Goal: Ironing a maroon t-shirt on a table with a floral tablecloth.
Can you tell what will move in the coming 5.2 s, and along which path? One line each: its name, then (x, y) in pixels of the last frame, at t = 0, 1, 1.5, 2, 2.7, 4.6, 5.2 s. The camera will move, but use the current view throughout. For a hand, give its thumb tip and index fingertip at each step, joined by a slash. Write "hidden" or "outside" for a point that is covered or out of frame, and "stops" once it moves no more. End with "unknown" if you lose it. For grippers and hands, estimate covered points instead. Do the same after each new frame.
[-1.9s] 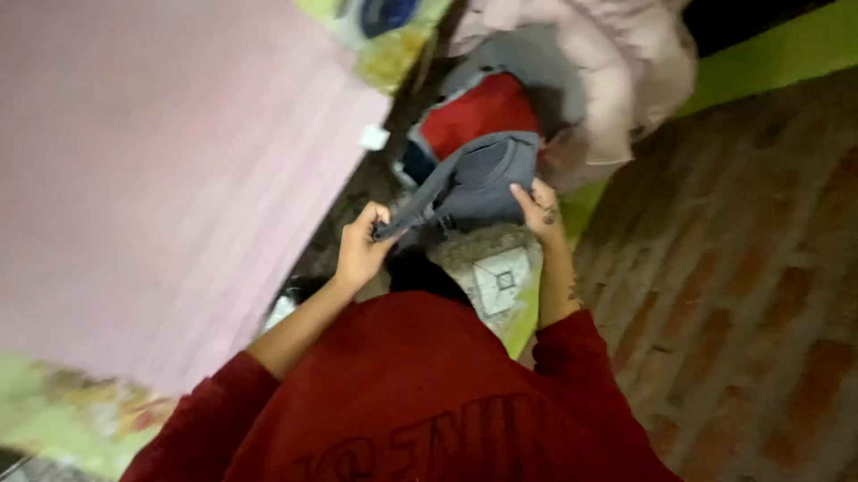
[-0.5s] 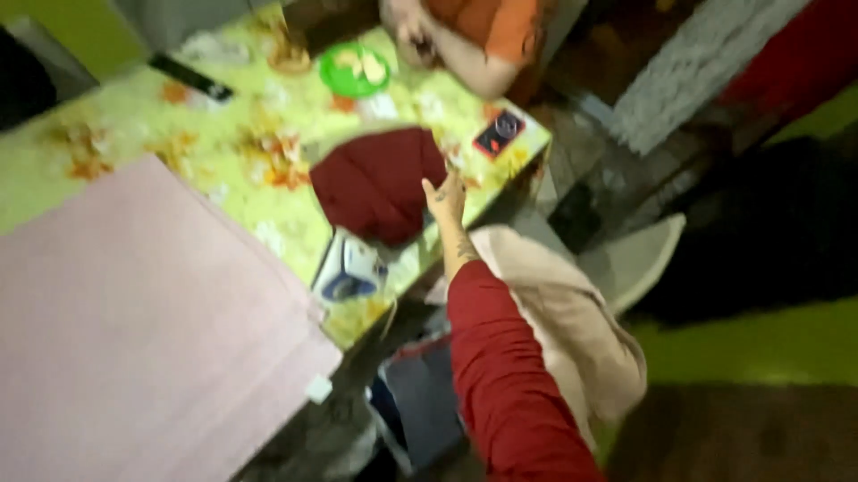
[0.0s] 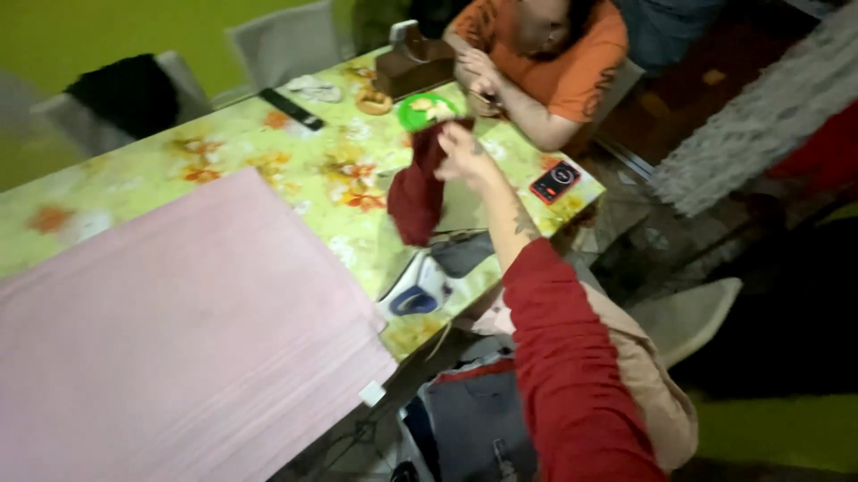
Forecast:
maroon t-shirt: (420, 185) (246, 449) (265, 478) (224, 469) (208, 475) (129, 347) (249, 354)
left hand: (349, 470)/(340, 445) outside outside outside outside outside outside
right hand: (440, 137)/(444, 131) outside (274, 440)/(286, 412) outside outside outside (260, 468)/(273, 471)

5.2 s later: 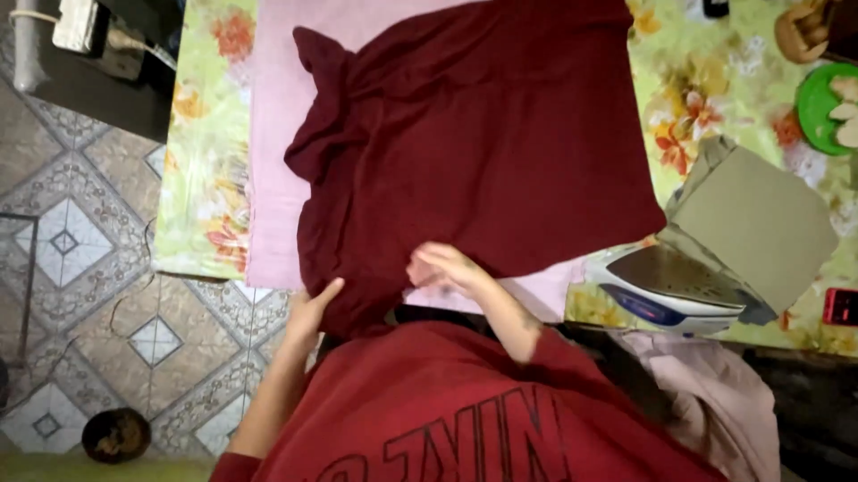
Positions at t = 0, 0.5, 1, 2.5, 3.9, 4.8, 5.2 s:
maroon t-shirt: (476, 150) (453, 168) (401, 142) (423, 166) (322, 170) (319, 178) (338, 170)
left hand: (338, 279)/(330, 279) (211, 240)/(215, 236) (169, 155)/(200, 164) (345, 328)/(343, 319) (199, 153)/(181, 145) (260, 270)/(264, 257) (361, 305)/(355, 287)
right hand: (417, 249)/(412, 256) (556, 243)/(530, 235) (558, 162)/(546, 149) (626, 154)/(641, 163) (300, 332)/(339, 304) (354, 283)/(366, 287) (366, 270)/(372, 273)

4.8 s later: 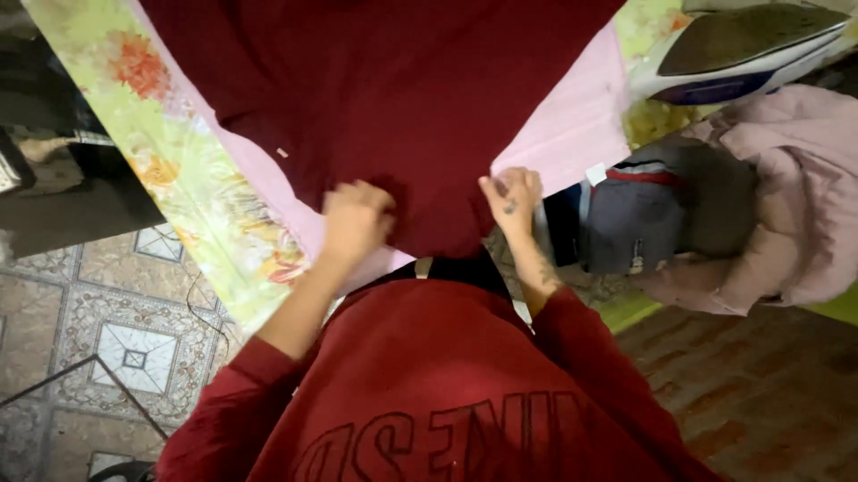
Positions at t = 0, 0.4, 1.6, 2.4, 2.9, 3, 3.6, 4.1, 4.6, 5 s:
maroon t-shirt: (389, 83) (404, 61) outside outside outside outside outside outside outside outside
white and blue iron: (735, 56) (735, 56) (735, 56) (735, 56) (735, 56) (735, 56) (735, 56) (652, 21) (450, 72) (457, 65)
left hand: (385, 219)/(382, 203) (500, 200)/(483, 185) (479, 177)/(476, 166) (481, 132)/(492, 107) (492, 120)/(500, 100) (496, 118)/(504, 98) (489, 131)/(498, 112) (475, 177)/(474, 158) (434, 149)/(430, 147) (332, 123)/(313, 130)
right hand: (482, 181)/(496, 179) (491, 161)/(487, 163) outside outside outside outside (674, 43)/(702, 40) (679, 12)/(702, 1) (447, 68)/(457, 43) (445, 53)/(460, 33)

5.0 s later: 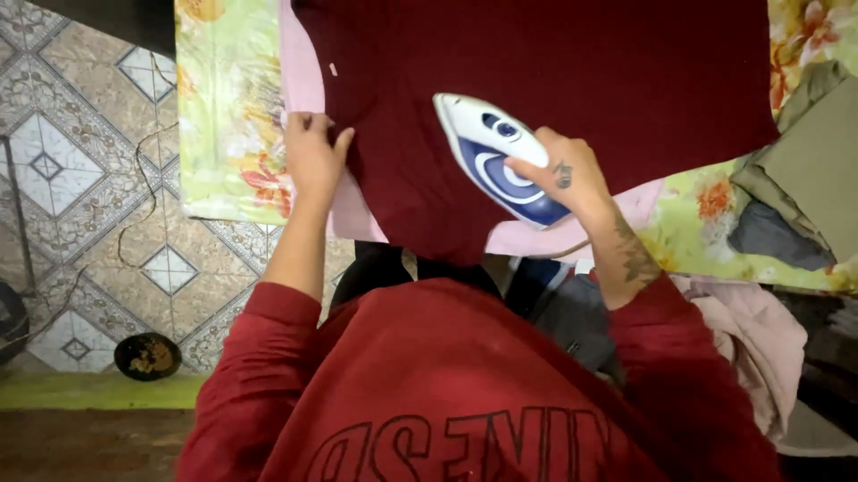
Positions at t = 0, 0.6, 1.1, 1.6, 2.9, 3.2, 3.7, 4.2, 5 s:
maroon t-shirt: (523, 83) (508, 77) (522, 77) (533, 94) (533, 94) (534, 106) (539, 109) (563, 99) (539, 34)
white and blue iron: (503, 158) (444, 135) (435, 142) (444, 162) (547, 174) (526, 188) (572, 184) (586, 185) (459, 102)
left hand: (354, 133)/(331, 127) (348, 152)/(316, 142) (384, 229)/(381, 205) (334, 152)/(328, 144) (384, 186)/(362, 194) (403, 238)/(382, 242) (390, 230)/(383, 232) (422, 260)/(411, 265) (355, 80)/(340, 85)
right hand: (502, 167)/(526, 154) (450, 147)/(470, 129) (439, 163)/(449, 137) (454, 187)/(459, 161) (555, 197)/(566, 175) (540, 210)/(548, 189) (585, 204)/(594, 181) (597, 205)/(606, 183) (459, 103)/(476, 111)

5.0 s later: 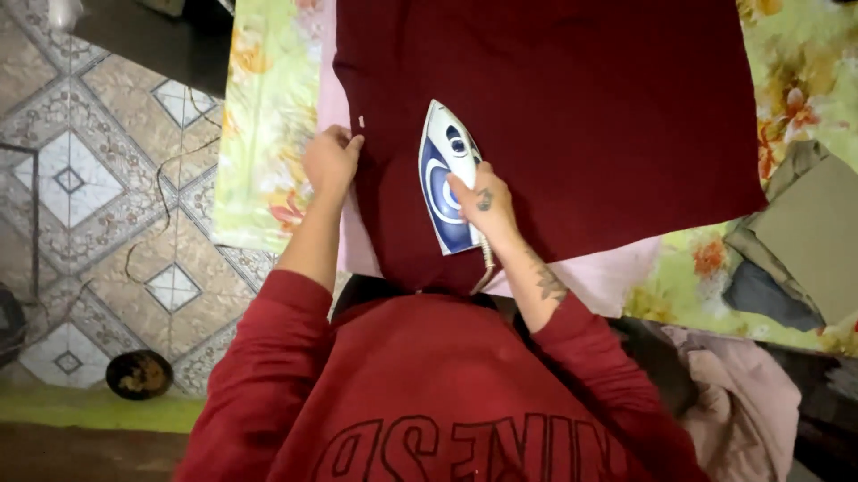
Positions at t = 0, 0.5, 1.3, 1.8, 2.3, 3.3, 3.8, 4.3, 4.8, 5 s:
maroon t-shirt: (536, 118) (499, 106) (490, 118) (477, 118) (480, 138) (543, 122) (564, 131) (591, 156) stops
white and blue iron: (452, 177) (402, 178) (346, 168) (361, 172) (362, 215) (422, 177) (485, 209) (474, 212) (492, 240) (515, 246)
left hand: (362, 142)/(348, 144) (328, 45)/(299, 9) (309, 14)/(305, 10) (322, 41)/outside (339, 133)/(327, 135) (380, 193)/(369, 198) (390, 194)/(384, 203) (366, 213)/(376, 218) (385, 215)/(395, 216) (428, 244)/(412, 253)
right hand: (451, 179)/(468, 186) (404, 183)/(421, 189) (344, 173)/(370, 169) (364, 183)/(382, 180) (364, 238)/(385, 221) (418, 190)/(439, 178) (493, 226)/(500, 208) (478, 238)/(476, 215) (498, 263)/(494, 240) (529, 266)/(533, 244)

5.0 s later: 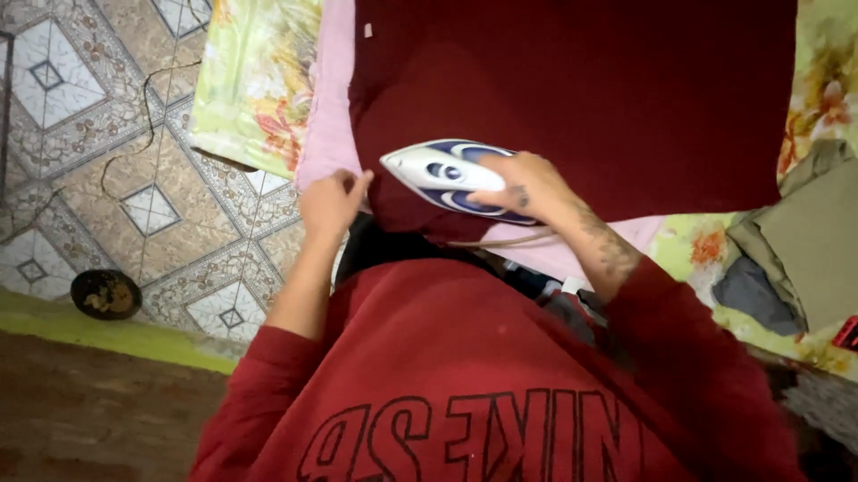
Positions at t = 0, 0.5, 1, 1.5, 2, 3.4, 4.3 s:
maroon t-shirt: (556, 87) (554, 103) (552, 96) (563, 39) (535, 2) outside outside
white and blue iron: (459, 178) (527, 198) (542, 193) (561, 124) (548, 39) outside outside
left hand: (367, 176)/(351, 186) (372, 201)/(365, 208) (392, 226)/(384, 235) (426, 125)/(413, 117) outside outside outside
right hand: (471, 200)/(479, 177) (534, 223)/(538, 199) (549, 210)/(559, 191) (562, 118)/(570, 121) (542, 35)/(560, 47) outside outside

